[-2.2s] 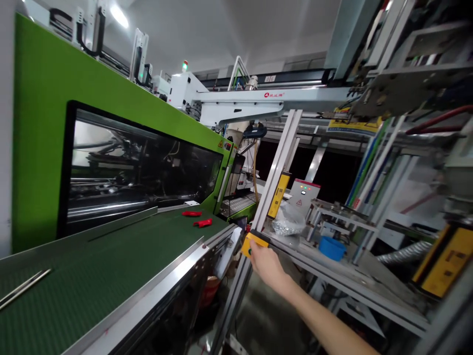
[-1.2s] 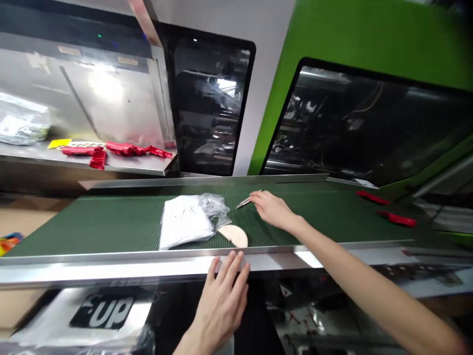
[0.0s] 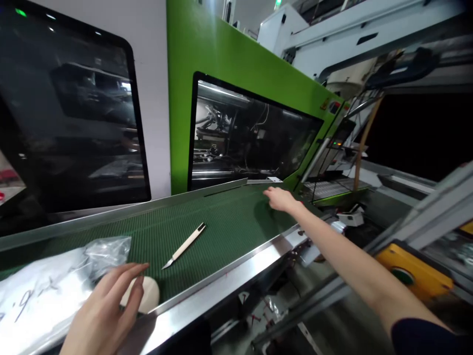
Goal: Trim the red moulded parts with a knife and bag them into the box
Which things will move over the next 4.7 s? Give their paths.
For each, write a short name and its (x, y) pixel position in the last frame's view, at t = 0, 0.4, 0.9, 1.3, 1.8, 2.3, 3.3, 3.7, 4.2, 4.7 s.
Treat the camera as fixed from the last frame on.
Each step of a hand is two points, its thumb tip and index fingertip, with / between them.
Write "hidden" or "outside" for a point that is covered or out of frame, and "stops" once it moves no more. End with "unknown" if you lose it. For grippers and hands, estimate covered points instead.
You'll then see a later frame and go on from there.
craft knife with cream handle: (186, 245) (186, 245) (186, 245) (186, 245) (186, 245) (183, 261) outside outside hidden outside
red moulded plastic part: (276, 191) (275, 190) (267, 191) (225, 220) (153, 311) hidden hidden hidden hidden hidden
right hand: (261, 205)/(261, 198) (276, 200)/(278, 194) (266, 195)/(269, 192) (228, 228)/(232, 224) (175, 321)/(160, 309) (185, 259)/(183, 257) unknown

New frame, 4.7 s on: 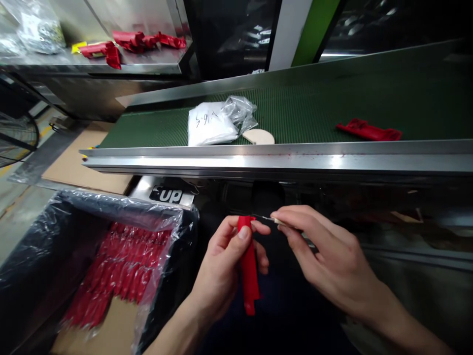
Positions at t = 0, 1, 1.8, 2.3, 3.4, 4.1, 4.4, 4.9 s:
craft knife with cream handle: (279, 222) (263, 229) (274, 251) (267, 278) (299, 233) (293, 224) (285, 246) (297, 211)
red moulded plastic part: (248, 264) (244, 277) (240, 263) (231, 248) (245, 285) (243, 292) (244, 293) (259, 307)
left hand: (249, 228)/(259, 232) (242, 229)/(257, 240) (239, 218)/(252, 225) (229, 203)/(243, 211) (269, 252)/(264, 244) (264, 263)/(265, 259) (262, 261)/(270, 259) (263, 297)/(277, 288)
right hand: (291, 234)/(272, 220) (288, 244)/(262, 227) (286, 265)/(256, 249) (282, 294)/(251, 281) (301, 248)/(276, 230) (316, 237)/(296, 218) (302, 256)/(278, 243) (315, 237)/(296, 218)

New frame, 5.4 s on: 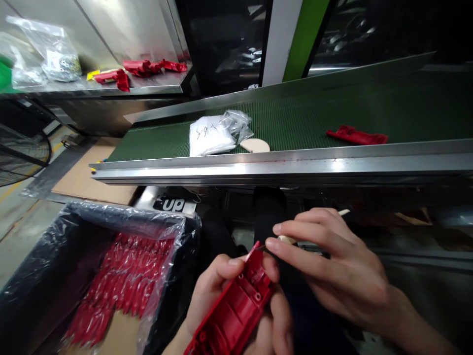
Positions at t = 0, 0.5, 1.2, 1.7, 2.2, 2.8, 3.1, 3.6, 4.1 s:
craft knife with cream handle: (290, 239) (292, 238) (294, 219) (318, 208) (344, 196) (339, 196) (330, 190) (409, 127) (385, 113)
red moulded plastic part: (235, 308) (237, 310) (240, 280) (269, 176) (304, 162) (309, 163) (306, 159) (298, 115) (287, 128)
red moulded plastic part: (357, 136) (357, 136) (357, 136) (357, 136) (357, 136) (357, 136) (357, 136) (357, 136) (358, 100)
left hand: (236, 258)/(264, 279) (245, 265)/(275, 286) (250, 227)/(276, 230) (271, 141)/(293, 134) (308, 121)/(333, 113) (313, 122)/(339, 112) (309, 119)/(334, 110) (305, 112)/(305, 92) (289, 122)/(290, 113)
right hand: (305, 255)/(272, 248) (306, 251)/(277, 247) (314, 236)/(297, 219) (307, 240)/(295, 227) (351, 212)/(335, 195) (347, 211)/(329, 194) (351, 207)/(338, 185) (393, 122)/(389, 113) (366, 117)/(353, 117)

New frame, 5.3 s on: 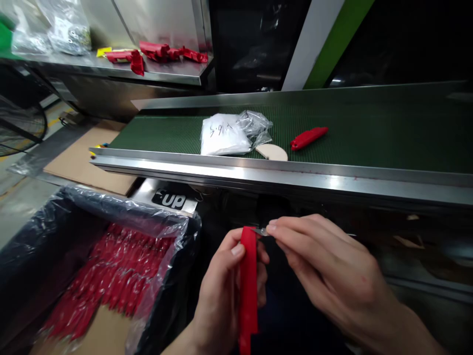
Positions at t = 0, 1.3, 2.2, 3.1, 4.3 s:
craft knife with cream handle: (268, 232) (275, 282) (308, 260) (321, 249) (299, 229)
red moulded plastic part: (248, 287) (240, 273) (251, 266) (271, 250) (269, 281)
left hand: (242, 244)/(258, 244) (238, 235)/(250, 229) (245, 227)/(251, 220) (267, 216)/(271, 208) (286, 256)/(283, 248)
right hand: (291, 250)/(270, 233) (296, 304)/(262, 288) (321, 273)/(304, 258) (328, 266)/(318, 243) (322, 245)/(305, 227)

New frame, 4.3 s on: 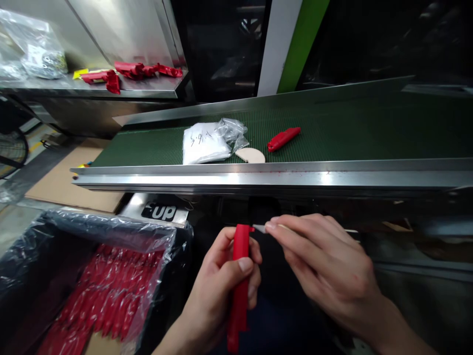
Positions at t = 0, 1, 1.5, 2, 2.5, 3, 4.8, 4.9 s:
craft knife with cream handle: (269, 230) (273, 216) (272, 241) (276, 241) (295, 221) (297, 240) (332, 140) (317, 149)
red moulded plastic part: (239, 285) (235, 297) (230, 298) (229, 306) (227, 314) (243, 304) (200, 259) (198, 257)
left hand: (254, 258)/(253, 251) (236, 264)/(254, 259) (234, 253)/(264, 286) (232, 257)/(254, 266) (232, 263)/(251, 276) (248, 277)/(256, 279) (194, 236)/(201, 221) (182, 232)/(197, 220)
right hand: (292, 243)/(272, 227) (290, 239)/(271, 223) (284, 260)/(262, 247) (284, 260)/(263, 249) (297, 238)/(290, 218) (268, 228)/(271, 243) (325, 148)/(326, 142) (317, 150)/(316, 138)

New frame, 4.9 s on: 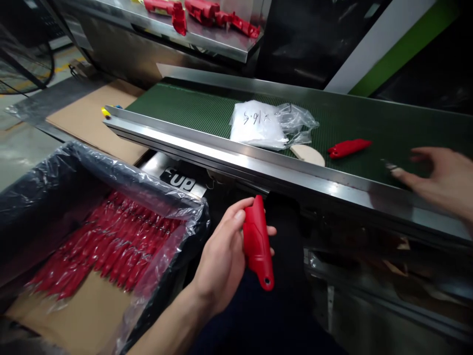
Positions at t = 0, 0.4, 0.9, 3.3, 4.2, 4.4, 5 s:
craft knife with cream handle: (395, 169) (402, 180) stops
red moulded plastic part: (259, 243) (259, 230) (262, 224) (214, 219) (220, 229) (225, 232) (242, 230)
small clear plastic bag: hidden hidden hidden hidden (273, 121) (273, 127) (268, 212)
left hand: (245, 211)/(256, 203) (243, 205)/(245, 202) (234, 206)/(241, 207) (224, 199)/(222, 205) (234, 205)/(229, 209) (241, 206)/(234, 210) (270, 228)/(253, 228)
right hand: (394, 170)/(404, 156) (272, 276)/(275, 236) (290, 239)/(279, 230) (249, 129)/(253, 130) (279, 116)/(274, 125) (278, 123)/(278, 128) (272, 231)/(263, 236)

